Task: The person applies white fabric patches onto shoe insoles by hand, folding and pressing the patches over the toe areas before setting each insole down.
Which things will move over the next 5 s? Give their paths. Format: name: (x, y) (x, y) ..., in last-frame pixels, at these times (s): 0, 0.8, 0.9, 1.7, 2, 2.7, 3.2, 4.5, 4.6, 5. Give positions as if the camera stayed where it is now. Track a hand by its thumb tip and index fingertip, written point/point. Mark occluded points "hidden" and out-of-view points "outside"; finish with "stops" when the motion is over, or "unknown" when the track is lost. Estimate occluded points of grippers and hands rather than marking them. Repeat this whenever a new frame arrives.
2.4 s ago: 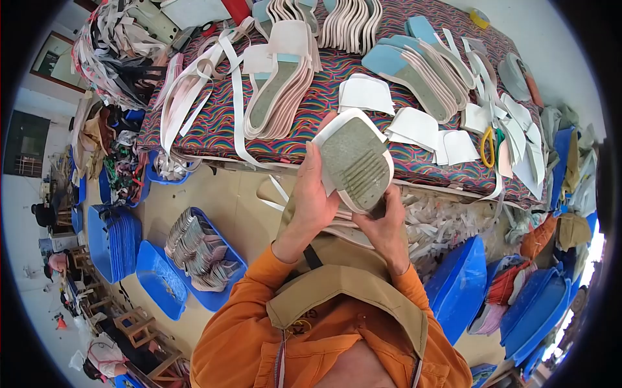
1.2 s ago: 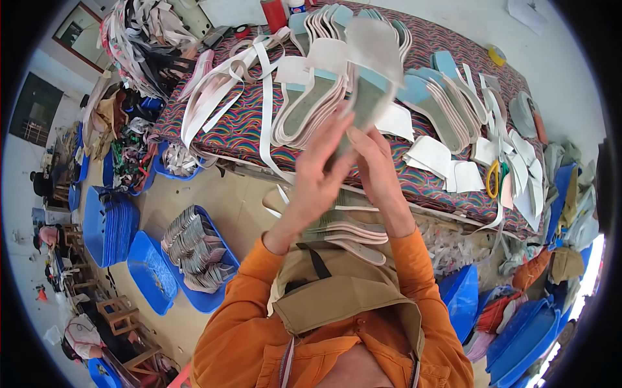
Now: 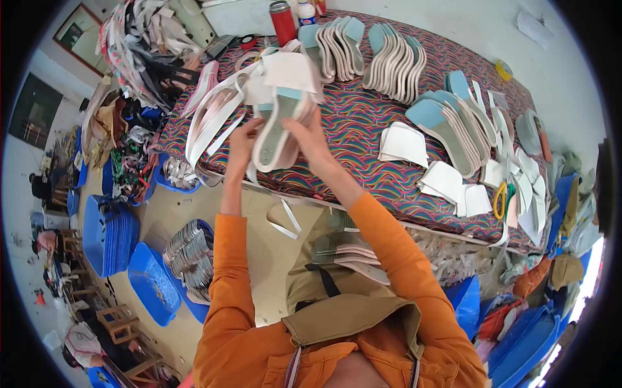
grey-green insole with blue toe: (277, 124) (264, 102) (266, 100) (261, 113) stops
white fabric patch: (290, 72) (268, 70) stops
grey-green insole with blue toe: hidden (380, 228) (380, 228) (380, 228) (380, 228) (374, 238) (389, 219) (341, 126) (325, 128) (320, 129)
white fabric patch: hidden hidden hidden (442, 177) (365, 159) (332, 179) (382, 165) (341, 90) (328, 95) (330, 91)
left hand: (266, 134)/(265, 125) (277, 117)/(267, 100) (279, 117)/(270, 102) (445, 179)/(445, 167) (369, 170)/(370, 152) (307, 179)/(326, 167) (354, 189)/(379, 180) (340, 163)/(330, 140) (332, 158)/(323, 136) (402, 179)/(402, 162)
right hand: (285, 121)/(303, 101) (429, 172)/(430, 163) (448, 180)/(452, 168) (449, 193)/(459, 182) (405, 238)/(409, 220) (384, 268)/(395, 245) (386, 252)/(406, 230) (433, 190)/(437, 179) (446, 187)/(452, 178) (450, 182)/(455, 168)

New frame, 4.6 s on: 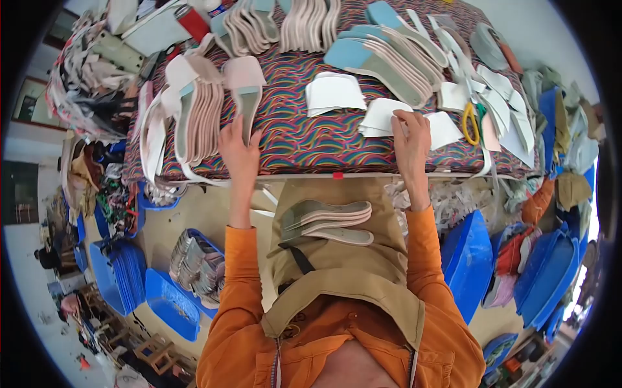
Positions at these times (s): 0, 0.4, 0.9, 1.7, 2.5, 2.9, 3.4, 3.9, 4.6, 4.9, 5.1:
grey-green insole with blue toe: (326, 209) (326, 209) (326, 209) (326, 209) (310, 213) (309, 218) (312, 192) (310, 182) (348, 137) (318, 114) (257, 100)
white fabric patch: hidden hidden (395, 110) (390, 111) (261, 155) (254, 157) (284, 148) (295, 135) (332, 123) (299, 80) (250, 63)
left hand: (257, 131)/(242, 114) (329, 128)/(322, 110) (388, 120)/(390, 104) (387, 119)/(389, 108) (250, 168)/(255, 150) (232, 169)/(239, 154) (247, 162)/(270, 147) (259, 163)/(286, 147) (312, 197)/(327, 172) (328, 169)/(323, 139) (269, 132)/(264, 110)
right hand: (390, 123)/(394, 111) (396, 117)/(397, 100) (403, 117)/(402, 107) (403, 115)/(401, 104) (326, 219)/(325, 206) (327, 236)/(319, 208) (325, 226)/(334, 182) (323, 218)/(336, 175) (340, 179)/(350, 144) (322, 153)/(315, 133) (346, 140)/(348, 125)

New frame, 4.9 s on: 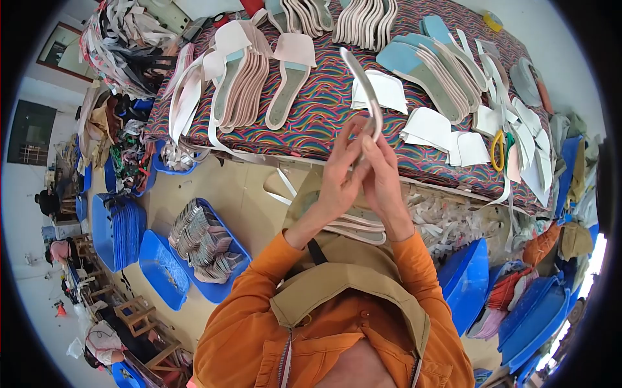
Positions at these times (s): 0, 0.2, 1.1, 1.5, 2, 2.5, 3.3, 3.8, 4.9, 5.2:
grey-green insole with blue toe: (370, 105) (311, 79) (284, 84) stops
white fabric patch: (354, 70) (308, 43) (294, 46) stops
grey-green insole with blue toe: hidden (359, 210) (359, 210) (359, 210) (334, 206) (352, 188) (351, 178) (350, 166) (377, 120) (350, 149)
white fabric patch: hidden hidden (435, 127) (431, 131) (304, 138) (321, 136) (309, 139) (338, 120) (356, 101) (341, 103)
left hand: (369, 160)/(371, 129) (317, 112)/(317, 89) (427, 127)/(431, 110) (425, 141)/(426, 128) (285, 142)/(291, 129) (297, 135)/(312, 125) (280, 137)/(299, 125) (301, 140)/(331, 132) (364, 186)/(358, 144) (293, 127)/(327, 100)
right hand: (368, 142)/(361, 123) (389, 136)/(393, 123) (442, 136)/(447, 119) (441, 144)/(445, 124) (348, 223)/(350, 201) (356, 225)/(370, 190) (356, 211)/(370, 183) (356, 202)/(371, 169) (350, 165)/(372, 146) (351, 182)/(370, 165)

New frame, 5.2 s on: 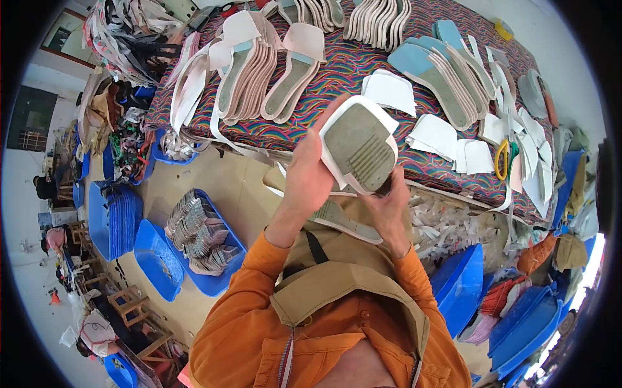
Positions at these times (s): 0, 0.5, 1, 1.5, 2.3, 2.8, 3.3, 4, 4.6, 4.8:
grey-green insole with blue toe: (361, 150) (382, 155) (366, 159) (366, 157) (307, 66) (297, 76) stops
white fabric patch: (355, 103) (343, 133) (359, 109) (362, 109) (317, 22) (316, 40) stops
grey-green insole with blue toe: (355, 181) (355, 181) (355, 181) (355, 181) (355, 181) (355, 181) (355, 181) (355, 181) (345, 201) (351, 168)
white fabric patch: hidden hidden hidden hidden hidden (429, 126) (435, 128) (327, 110) (300, 132) (340, 117)
left hand: (306, 125)/(340, 99) (314, 119)/(349, 113) (316, 122)/(352, 117) (315, 125)/(353, 120) (306, 95)/(292, 63) (368, 127)/(373, 111) (429, 127)/(437, 112) (309, 117)/(313, 97) (267, 131)/(277, 117) (306, 134)/(329, 121)
right hand: (357, 183)/(377, 167) (365, 186)/(388, 171) (360, 189)/(382, 176) (363, 186)/(383, 169) (381, 152)/(382, 139) (429, 122)/(432, 112) (440, 136)/(448, 125) (369, 190)/(370, 178) (358, 229)/(362, 199) (360, 212)/(379, 178)

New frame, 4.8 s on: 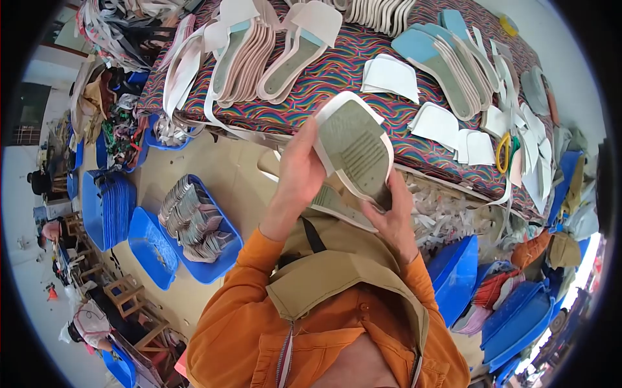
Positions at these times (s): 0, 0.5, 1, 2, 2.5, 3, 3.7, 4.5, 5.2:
grey-green insole with blue toe: (356, 153) (361, 153) (361, 153) (297, 54) (291, 56) stops
white fabric patch: (342, 100) (352, 99) (353, 99) (302, 16) stops
left hand: (306, 116)/(330, 103) (315, 117)/(342, 103) (314, 120)/(345, 110) (315, 76)/(316, 58) (437, 123)/(442, 105) (436, 126)/(440, 109) (437, 127)/(445, 109) (440, 125)/(445, 114) (438, 124)/(441, 115)
right hand: (361, 199)/(382, 165) (365, 195)/(388, 162) (367, 193)/(389, 159) (452, 127)/(456, 112) (449, 129)/(453, 114) (449, 128)/(454, 115) (454, 127)/(461, 118) (453, 126)/(458, 119) (453, 131)/(452, 112)

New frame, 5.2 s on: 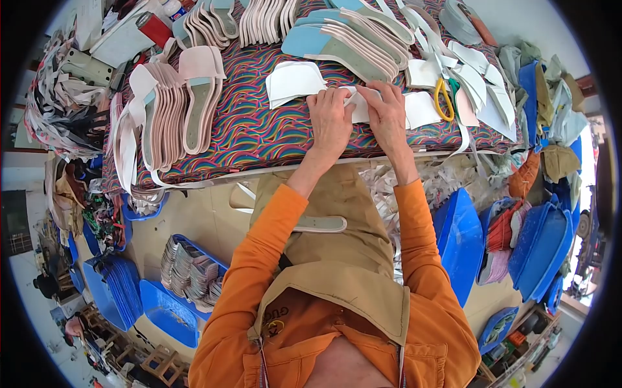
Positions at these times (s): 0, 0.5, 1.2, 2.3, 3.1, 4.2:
grey-green insole with blue toe: (311, 223) (311, 223) (311, 223) (311, 223) (299, 175) (289, 165)
white fabric patch: (357, 102) (355, 101) (358, 101) (251, 127) (245, 152) (273, 119)
left hand: (352, 105)/(349, 96) (351, 106)/(349, 91) (351, 106)/(350, 93) (225, 143)/(228, 126) (210, 166)/(228, 143) (230, 161)/(257, 137)
right hand: (371, 105)/(360, 87) (367, 107)/(359, 89) (368, 107)/(360, 95) (350, 137)/(337, 122) (301, 216)/(311, 183) (299, 206)/(310, 163)

